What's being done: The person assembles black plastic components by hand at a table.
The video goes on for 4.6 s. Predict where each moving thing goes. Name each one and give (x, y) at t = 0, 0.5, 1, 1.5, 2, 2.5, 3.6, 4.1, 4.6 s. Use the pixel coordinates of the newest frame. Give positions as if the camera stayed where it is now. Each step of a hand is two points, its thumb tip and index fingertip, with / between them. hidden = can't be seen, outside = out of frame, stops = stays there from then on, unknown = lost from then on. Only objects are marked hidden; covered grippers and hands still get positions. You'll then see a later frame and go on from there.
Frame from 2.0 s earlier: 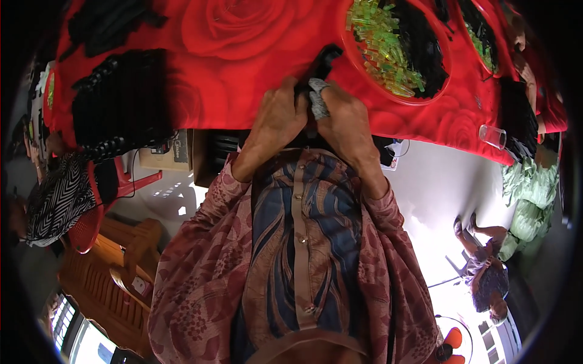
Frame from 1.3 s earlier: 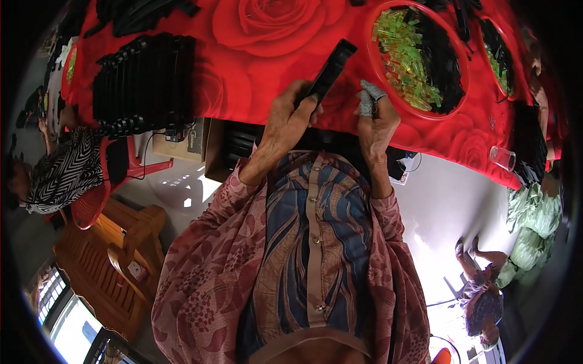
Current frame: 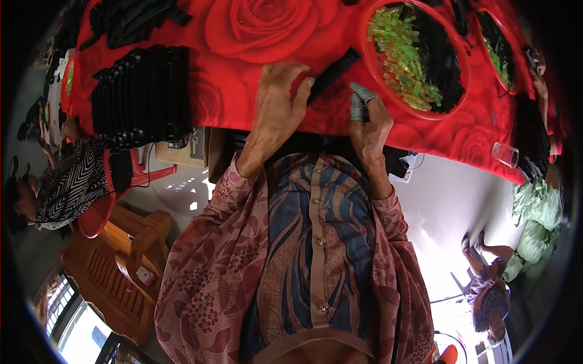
long black plastic bar: (326, 79) (314, 91) (323, 94) (331, 98) (332, 91) (325, 90) (330, 95) (328, 93) (314, 85)
left hand: (306, 81)/(304, 69) (299, 121)/(289, 101) (317, 131)/(316, 109) (330, 158)/(327, 123) (330, 154)/(331, 115) (304, 134)/(313, 106) (323, 130)/(326, 110) (320, 128)/(317, 115) (314, 130)/(311, 115)
right hand: (359, 106)/(358, 88) (356, 101)/(359, 92) (339, 92)/(346, 79) (332, 140)/(333, 127) (340, 129)/(338, 114) (329, 105)/(337, 94) (335, 103)/(340, 94) (328, 111)/(336, 98) (324, 97)/(321, 79)

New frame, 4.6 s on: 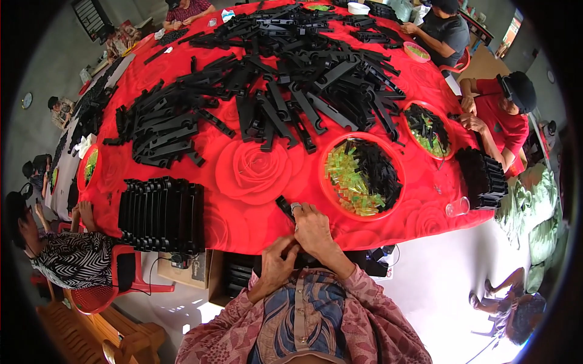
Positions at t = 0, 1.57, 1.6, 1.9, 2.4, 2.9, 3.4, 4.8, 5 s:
long black plastic bar: (292, 216) (301, 215) (302, 215) (303, 214) (304, 215) (303, 215) (303, 217) (268, 182) (267, 183)
left hand: (296, 248)/(293, 237) (295, 244)/(293, 232) (295, 244)/(293, 231) (296, 244)/(293, 232) (297, 248)/(294, 235) (297, 248)/(296, 233) (297, 251)/(296, 236) (263, 211)/(232, 199) (262, 211)/(231, 200)
right hand: (300, 223)/(297, 211) (305, 229)/(310, 220) (304, 230)/(309, 221) (301, 233)/(307, 224) (303, 230)/(308, 221) (307, 221)/(310, 218) (304, 230)/(311, 225) (322, 223)/(326, 220) (320, 222)/(323, 219)

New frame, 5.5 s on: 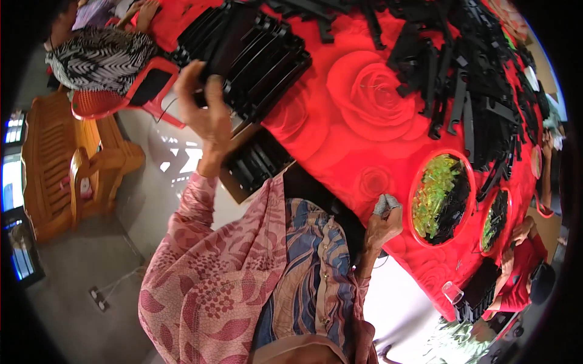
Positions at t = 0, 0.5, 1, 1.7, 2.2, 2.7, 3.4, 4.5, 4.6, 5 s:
long black plastic bar: (219, 50) (182, 144) hidden hidden hidden hidden hidden hidden hidden hidden
left hand: (214, 79)/(198, 67) (179, 158)/(173, 157) (256, 154)/(253, 158) (270, 152)/(266, 153) (257, 178)/(253, 180) (385, 127)/(386, 124) (414, 82)/(435, 86) (356, 143)/(357, 136) (355, 150)/(358, 140) (365, 177)/(370, 157)
right hand: (383, 196)/(388, 197) (384, 192)/(389, 194) (386, 194)/(389, 195) (381, 197)/(386, 198) (375, 201)/(381, 207) (374, 199)/(381, 201) (370, 193)/(377, 196) (370, 203)/(378, 206) (372, 202)/(379, 205) (377, 206)/(384, 203)

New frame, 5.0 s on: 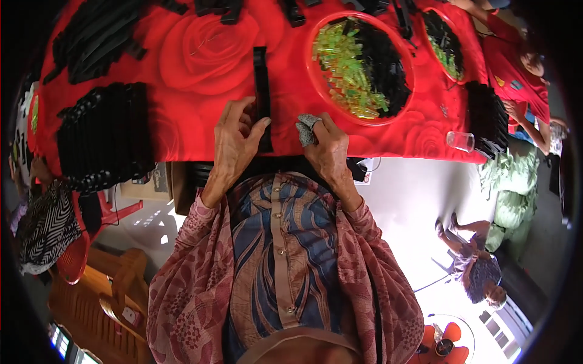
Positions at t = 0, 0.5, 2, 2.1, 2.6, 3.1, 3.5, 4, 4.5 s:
long black plastic bar: (262, 98) (262, 98) (262, 98) (262, 100) (264, 104) (258, 113) (261, 117) (246, 111) (251, 122)
small yellow-green translucent insert: hidden hidden (279, 91) (279, 92) (286, 92) (276, 106) (291, 108) (285, 115) (263, 123)
left hand: (265, 119)/(253, 99) (266, 119)/(256, 103) (281, 148)/(261, 118) (280, 142)/(261, 118) (260, 123)/(255, 116) (264, 139)/(254, 121) (244, 110)/(268, 88) (249, 139)/(232, 121) (270, 156)/(246, 129)
right hand: (305, 130)/(308, 123) (359, 97)/(364, 89) (287, 84)/(288, 75) (287, 85)/(286, 75) (297, 90)/(298, 78) (288, 103)/(292, 91) (303, 107)/(311, 95) (299, 118)/(306, 102) (271, 121)/(275, 110)

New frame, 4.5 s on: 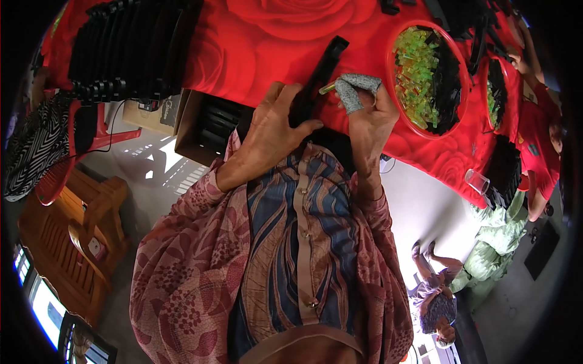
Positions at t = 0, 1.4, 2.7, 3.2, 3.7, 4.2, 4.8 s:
long black plastic bar: (316, 82) (313, 89) (308, 82) (308, 80) (311, 83) (320, 80) (324, 69)
small yellow-green translucent insert: (327, 88) hidden hidden (318, 87) (314, 89) hidden hidden
left hand: (317, 124)/(301, 87) (288, 94)/(299, 93) (286, 82)/(298, 84) (286, 80)/(303, 84) (290, 80)/(305, 89) (298, 81)/(307, 92) (303, 73)/(313, 84)
right hand: (336, 90)/(345, 80) (337, 98)/(343, 90) (329, 93)/(330, 86) (337, 96)/(334, 88) (338, 97)/(338, 91) (323, 106)/(333, 97) (327, 90)/(344, 69)

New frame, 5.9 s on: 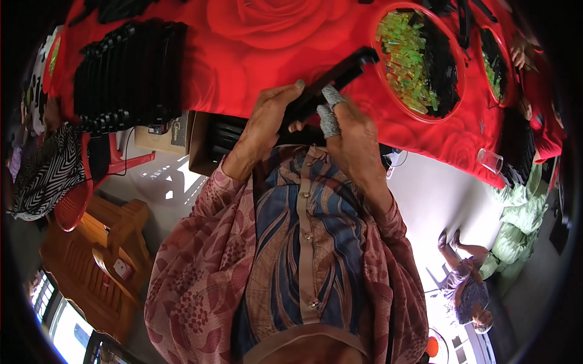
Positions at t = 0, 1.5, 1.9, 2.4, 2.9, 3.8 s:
long black plastic bar: (321, 88) (310, 103) (311, 103) (313, 104) (311, 105) (298, 81)
left hand: (300, 79)/(311, 96) (287, 96)/(300, 94) (283, 85)/(299, 94) (277, 87)/(294, 96) (272, 91)/(290, 96) (261, 89)/(281, 82)
right hand: (328, 126)/(330, 96) (332, 118)/(332, 106) (332, 119)/(332, 110) (322, 130)/(316, 117) (319, 137)/(315, 113) (421, 62)/(427, 56)

